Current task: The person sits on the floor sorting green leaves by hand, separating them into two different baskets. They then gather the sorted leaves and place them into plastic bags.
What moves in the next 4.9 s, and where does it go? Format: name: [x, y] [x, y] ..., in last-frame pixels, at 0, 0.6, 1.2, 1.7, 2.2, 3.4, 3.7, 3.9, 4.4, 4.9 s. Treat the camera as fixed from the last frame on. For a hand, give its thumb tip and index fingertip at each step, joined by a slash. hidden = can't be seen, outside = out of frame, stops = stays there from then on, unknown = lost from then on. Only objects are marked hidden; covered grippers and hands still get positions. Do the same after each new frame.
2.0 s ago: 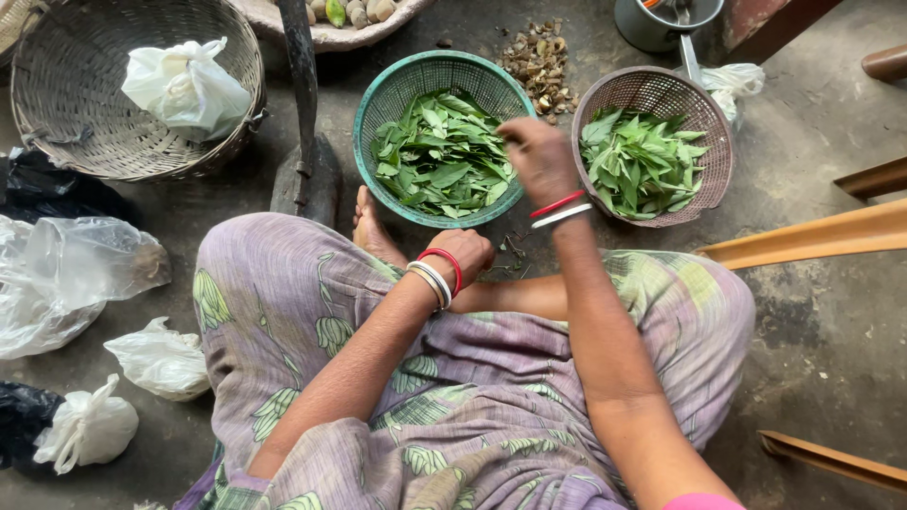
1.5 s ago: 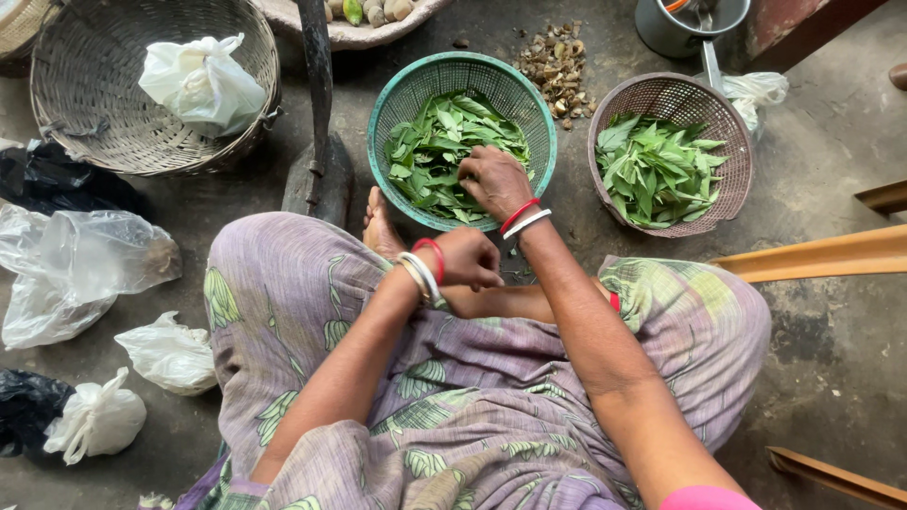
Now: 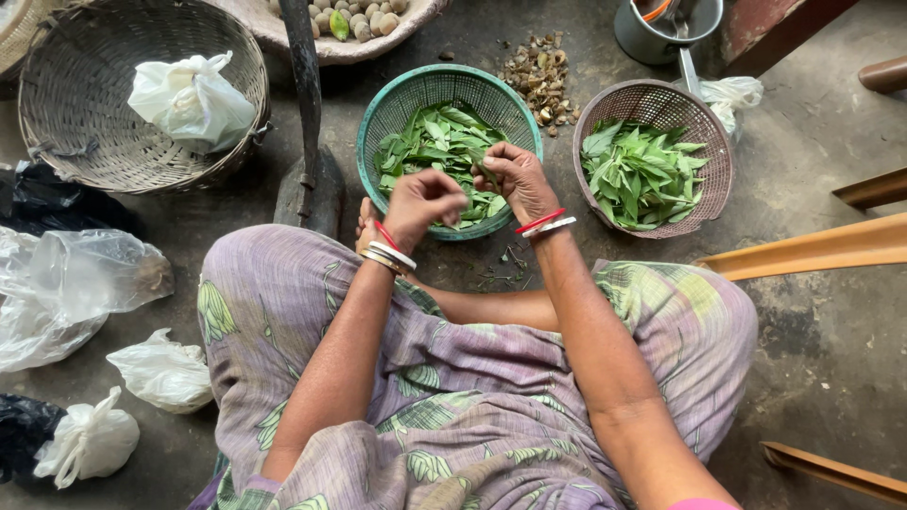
small green leaf sprig: [486, 174] [459, 175] [454, 178] [454, 181] [452, 184] [445, 175] hidden hidden hidden hidden
bunch of broad green leaves: hidden hidden hidden hidden hidden hidden hidden hidden [442, 125] [451, 155]
left hand: [464, 201]/[462, 197] [442, 178]/[439, 167] [441, 174]/[438, 168] [449, 178]/[447, 172] [450, 182]/[449, 174] [431, 168]/[435, 168] [480, 215]/[479, 212] [495, 262]/[504, 258] [504, 281]/[496, 273] [431, 158]/[450, 147]
right hand: [487, 160]/[487, 159] [467, 180]/[470, 171] [455, 193]/[453, 155] [453, 188]/[455, 176] [456, 186]/[458, 180] [459, 174]/[458, 171] [554, 128]/[556, 123] [611, 141]/[620, 120] [444, 160]/[447, 147] [468, 161]/[469, 154]

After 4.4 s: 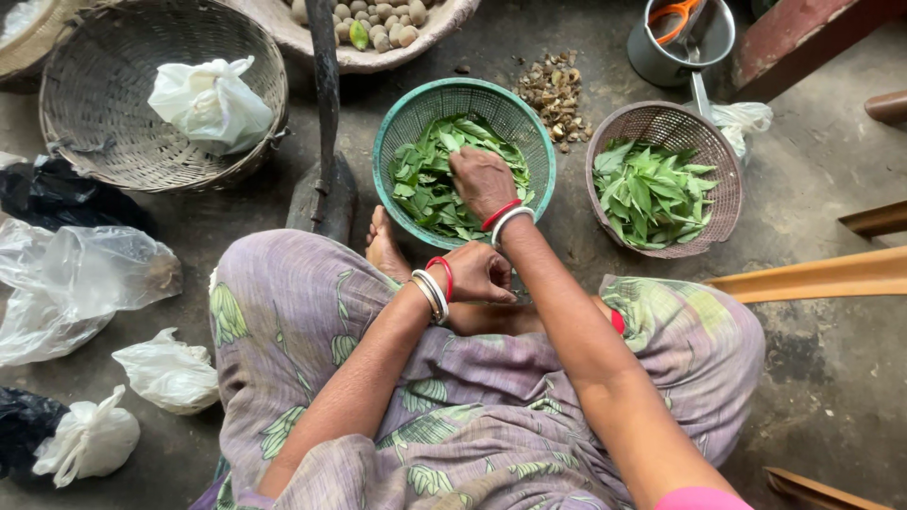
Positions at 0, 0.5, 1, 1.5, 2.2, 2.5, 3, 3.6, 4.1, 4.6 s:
bunch of broad green leaves: [451, 144] [459, 174] [458, 189] [500, 176] [448, 219] [449, 221] [452, 224] [436, 221] [425, 212] [416, 209]
left hand: [506, 300]/[497, 291] [439, 176]/[458, 166] [428, 168]/[455, 174] [427, 175]/[444, 177] [454, 222]/[461, 206] [442, 211]/[451, 202] [444, 209]/[446, 206] [444, 218]/[444, 214] [444, 216]/[445, 214] [434, 206]/[434, 202]
right hand: [450, 178]/[455, 166] [475, 181]/[476, 174] [493, 186]/[492, 187] [529, 191]/[532, 185] [464, 230]/[465, 211] [459, 218]/[461, 209] [458, 215]/[457, 209] [453, 225]/[454, 221] [452, 221]/[456, 222] [458, 213]/[454, 211]

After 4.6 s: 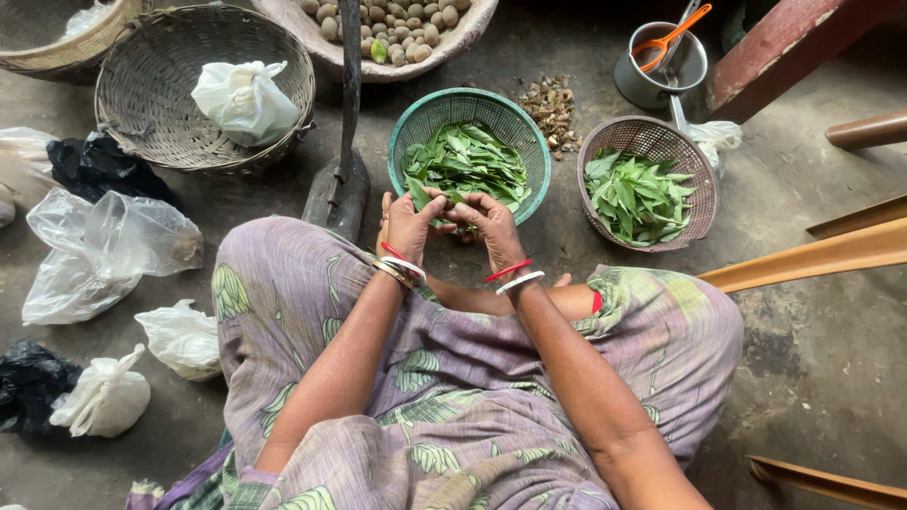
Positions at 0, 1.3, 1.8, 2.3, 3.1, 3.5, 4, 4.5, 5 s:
bunch of broad green leaves: [424, 200] [470, 211] [518, 181] hidden hidden hidden hidden hidden hidden
bunch of long narrow green leaves: hidden hidden hidden hidden [445, 170] [424, 192] [443, 207] [446, 210] [453, 212]
left hand: [441, 197]/[440, 194] [463, 226]/[473, 233] [465, 249]/[455, 259] [466, 252]/[462, 256] [428, 184]/[430, 170] [405, 180]/[418, 167] [426, 192]/[445, 175] [413, 188]/[436, 179] [421, 189]/[444, 180]
right hand: [463, 204]/[459, 202] [484, 199]/[485, 200] [540, 171]/[540, 174] [553, 156]/[554, 142] [466, 216]/[460, 179] [443, 233]/[436, 207] [445, 203]/[449, 200] [474, 195]/[468, 195] [471, 197]/[461, 182]

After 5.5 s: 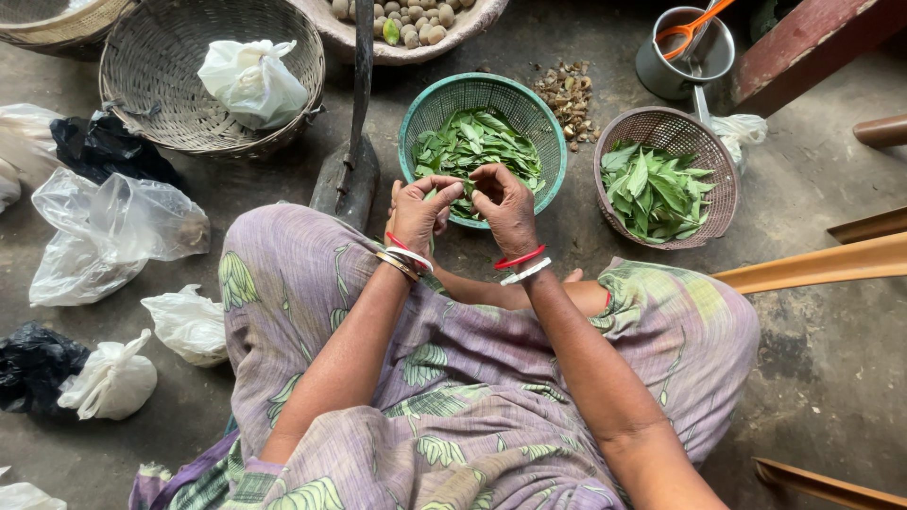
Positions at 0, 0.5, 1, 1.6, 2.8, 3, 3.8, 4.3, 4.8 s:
bunch of long narrow green leaves: [465, 194] [462, 201] [463, 206] [461, 206] [431, 224] [435, 234] [431, 224] [446, 231] [473, 211]
left hand: [458, 187]/[459, 186] [460, 194]/[458, 195] [456, 194]/[458, 196] [453, 193]/[454, 193] [440, 185]/[443, 189] [452, 192]/[457, 195] [433, 182]/[445, 179] [443, 184]/[457, 165] [443, 187]/[450, 175]
right hand: [474, 193]/[474, 178] [467, 195]/[467, 195] [471, 192]/[468, 194] [476, 194]/[474, 198] [482, 198]/[483, 192] [498, 190]/[499, 183] [639, 180]/[653, 155] [447, 207]/[444, 204] [477, 193]/[472, 189]

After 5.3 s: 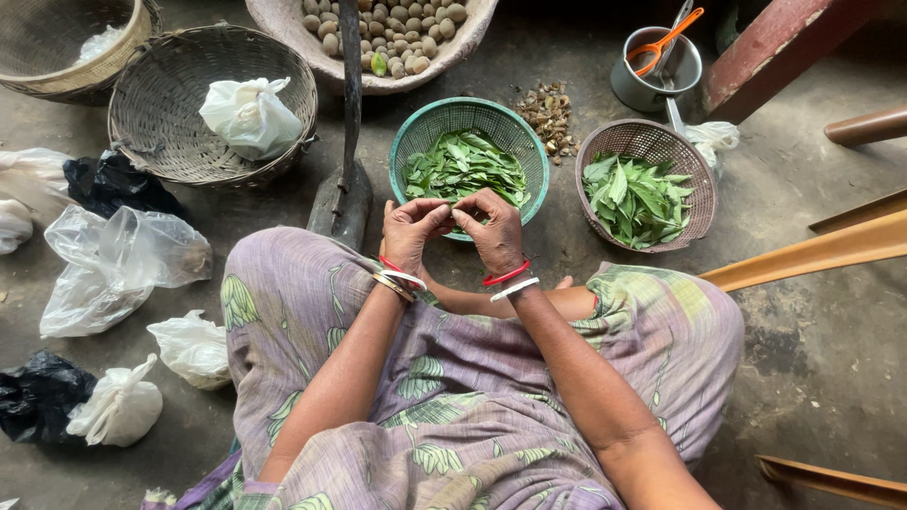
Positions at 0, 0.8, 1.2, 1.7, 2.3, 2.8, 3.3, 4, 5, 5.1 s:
bunch of long narrow green leaves: [453, 218] [462, 232] [463, 232] [449, 220] [467, 221] [499, 215] [621, 182] hidden hidden hidden
left hand: [444, 208]/[446, 202] [445, 214]/[446, 212] [441, 212]/[446, 215] [436, 208]/[438, 207] [443, 209]/[447, 210] [445, 206]/[444, 203] [486, 252]/[489, 247] [492, 280]/[489, 277] [438, 187]/[444, 181] [435, 185]/[442, 181]
right hand: [455, 214]/[458, 209] [453, 217]/[453, 215] [456, 214]/[458, 215] [459, 212]/[456, 213] [472, 200]/[473, 203] [497, 191]/[497, 191] [574, 160]/[572, 157] [502, 195]/[507, 184] [464, 199]/[466, 195] [482, 182]/[466, 193]

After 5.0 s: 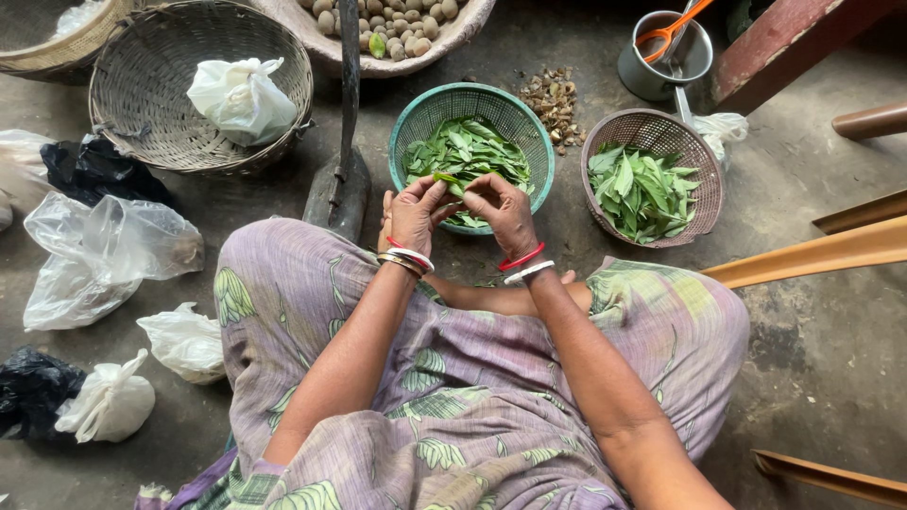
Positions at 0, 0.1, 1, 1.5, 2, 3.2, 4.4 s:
folded yellow-green leaf sprig: [452, 186] [454, 188] [396, 197] [411, 209] [416, 199] [420, 205] [504, 206]
left hand: [438, 182]/[445, 176] [436, 180]/[443, 176] [386, 186]/[389, 183] [421, 192]/[420, 186] [435, 192]/[435, 188] [438, 201]/[435, 200] [494, 268]/[482, 277]
right hand: [467, 196]/[468, 191] [485, 178]/[468, 189] [437, 221]/[440, 207] [444, 204]/[449, 199] [448, 203]/[454, 197] [445, 204]/[447, 205] [495, 192]/[485, 183]

